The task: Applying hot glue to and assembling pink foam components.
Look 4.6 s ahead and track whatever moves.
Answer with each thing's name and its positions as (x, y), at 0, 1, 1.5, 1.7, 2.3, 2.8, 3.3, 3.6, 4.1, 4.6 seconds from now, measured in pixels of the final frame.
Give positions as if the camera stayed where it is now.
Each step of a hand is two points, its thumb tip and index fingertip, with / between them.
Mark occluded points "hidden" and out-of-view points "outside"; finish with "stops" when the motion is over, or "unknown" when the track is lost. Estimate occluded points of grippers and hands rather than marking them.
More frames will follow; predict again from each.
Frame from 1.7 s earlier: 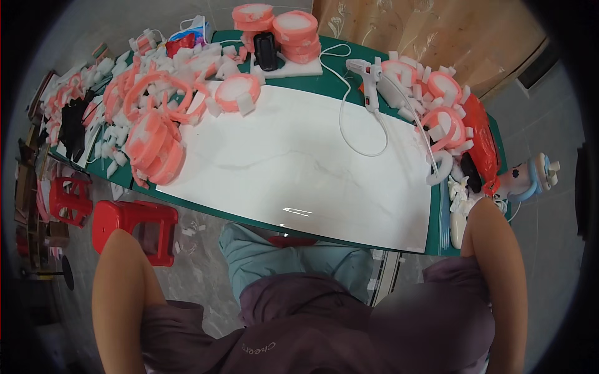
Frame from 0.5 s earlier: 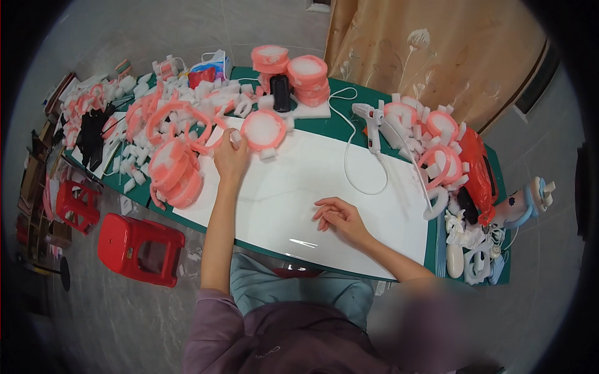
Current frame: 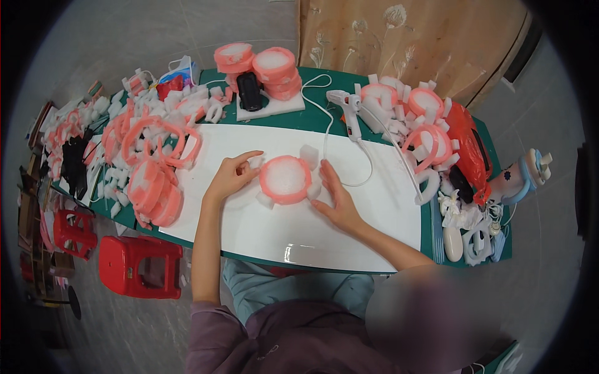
pink foam ring with four white blocks: (285, 178) (284, 178) (285, 178) (291, 180) (289, 176) (156, 122) stops
pink foam ring with white center: (143, 183) (143, 183) (143, 183) (143, 183) (143, 183) (143, 183) (145, 177) (122, 143) (278, 169) (291, 179)
left hand: (254, 171)/(259, 156) (269, 210)/(251, 150) (268, 207)/(256, 152) (263, 180)/(254, 153) (268, 171)/(267, 158) (127, 116)/(124, 116) (147, 177)/(140, 156) (133, 153)/(113, 130) (283, 181)/(265, 146) (199, 185)/(190, 176)
right hand: (313, 203)/(326, 162) (313, 173)/(311, 154) (318, 171)/(317, 150) (326, 163)/(323, 144) (342, 156)/(340, 141) (321, 166)/(324, 146) (319, 169)/(320, 151) (320, 169)/(321, 152) (318, 171)/(316, 158) (312, 179)/(307, 171)

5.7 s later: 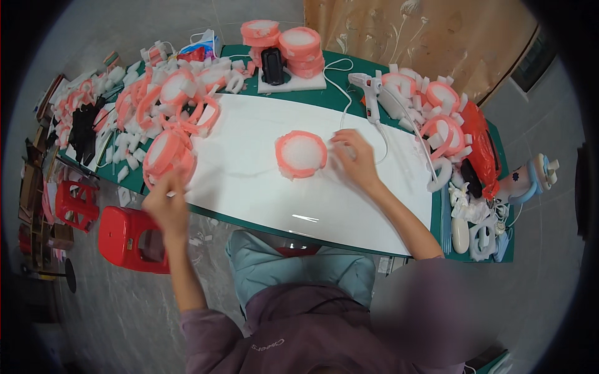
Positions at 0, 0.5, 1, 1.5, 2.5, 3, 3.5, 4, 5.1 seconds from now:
pink foam ring with white center: (301, 153) (303, 155) (289, 137) (278, 115) (290, 132) (289, 127) (259, 107) (275, 111) (317, 151)
white hot glue gun: (368, 90) (368, 90) (378, 87) (366, 129) (343, 153) (345, 152) (365, 134) (380, 96) (374, 98)
left hand: (179, 175)/(183, 170) (290, 145)/(284, 127) (278, 128)/(276, 121) (273, 124)/(265, 106) (287, 142)/(282, 131) (283, 139)/(277, 127) (269, 119)/(257, 105) (275, 122)/(263, 113) (130, 147)/(125, 141)
right hand: (339, 148)/(336, 141) (367, 112)/(377, 100) (369, 100)/(373, 96) (354, 147)/(352, 135) (334, 169)/(337, 166) (336, 169)/(339, 169) (356, 148)/(356, 141) (373, 104)/(380, 107) (324, 168)/(321, 165)

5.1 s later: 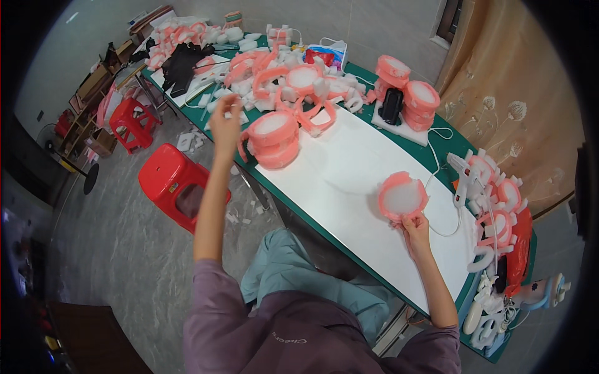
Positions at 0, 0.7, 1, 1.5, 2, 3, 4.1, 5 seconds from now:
pink foam ring with white center: (402, 197) (395, 202) (395, 200) (396, 199) (394, 193) (385, 194) (399, 175) (398, 176)
white foam block: hidden (217, 102) (209, 93) (306, 88) (393, 164) (386, 180) (376, 157) (372, 167)
left hand: (245, 106)/(242, 98) (224, 108)/(211, 103) (206, 89)/(211, 86) (307, 103)/(309, 75) (379, 185)/(399, 170) (374, 194)/(390, 180) (375, 153)/(377, 146) (372, 165)/(374, 159)
right hand: (404, 214)/(401, 211) (399, 217)/(397, 213) (400, 217)/(398, 211) (399, 215)/(397, 207) (397, 212)/(397, 204) (395, 214)/(395, 205) (412, 178)/(408, 173) (412, 175)/(413, 166)

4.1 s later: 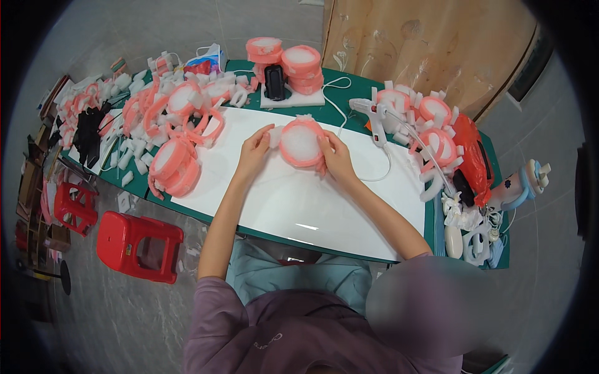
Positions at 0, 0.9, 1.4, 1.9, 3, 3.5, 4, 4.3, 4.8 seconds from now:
white foam block: (275, 137) (275, 148) (277, 150) (290, 157) (291, 163) (291, 164) stops
left hand: (270, 134)/(273, 126) (274, 146)/(275, 139) (274, 150)/(276, 140) (286, 165)/(288, 150) (279, 141)/(281, 127) (282, 146)/(281, 129) (282, 144)/(280, 127) (282, 143)/(280, 126) (284, 144)/(283, 130)
right hand: (317, 140)/(313, 137) (315, 137)/(315, 128) (313, 135)/(315, 125) (298, 123)/(295, 114) (281, 129)/(282, 129) (285, 134)/(280, 120) (321, 145)/(318, 118) (371, 137)/(388, 126) (370, 129)/(374, 127)

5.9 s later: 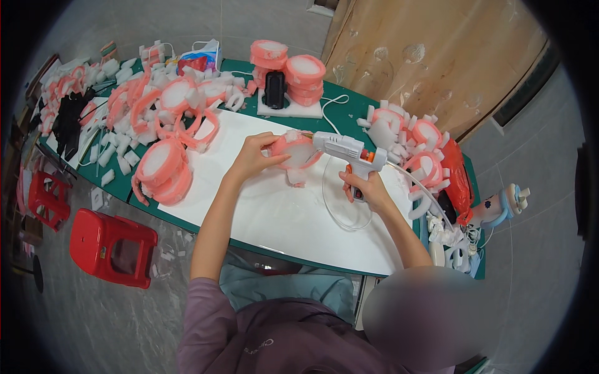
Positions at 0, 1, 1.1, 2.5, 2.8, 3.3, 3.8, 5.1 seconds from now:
white hot glue gun: (348, 151) (375, 127) (373, 126) (368, 126) stops
white foam block: hidden hidden hidden hidden (125, 163) (99, 136) (277, 123) (282, 136)
left hand: (286, 159)/(285, 143) (287, 158)/(284, 147) (286, 158)/(283, 147) (125, 124)/(127, 111) (125, 152)/(117, 146) (102, 139)/(97, 143) (251, 137)/(272, 113) (278, 157)/(290, 116)
right hand: (341, 176)/(345, 176) (366, 134)/(370, 138) (364, 133)/(369, 136) (318, 156)/(320, 142) (316, 157)/(316, 143) (312, 160)/(314, 145) (305, 162)/(309, 145) (305, 162)/(308, 146)

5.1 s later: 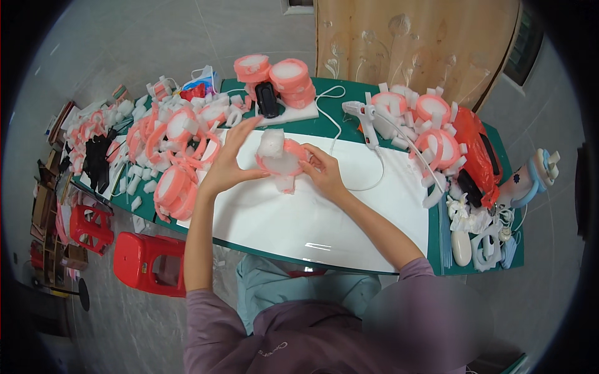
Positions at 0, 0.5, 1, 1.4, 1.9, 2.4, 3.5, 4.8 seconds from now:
left hand: (264, 166)/(263, 127) (280, 160)/(282, 148) (278, 162)/(277, 155) (279, 165)/(280, 155) (279, 168)/(280, 158) (272, 160)/(272, 152) (271, 162)/(273, 155) (276, 164)/(277, 155)
right hand: (300, 165)/(301, 149) (314, 139)/(310, 122) (283, 149)/(273, 135) (283, 154)/(273, 135) (287, 162)/(276, 140) (298, 143)/(293, 131) (290, 188)/(290, 182) (283, 155)/(269, 136)

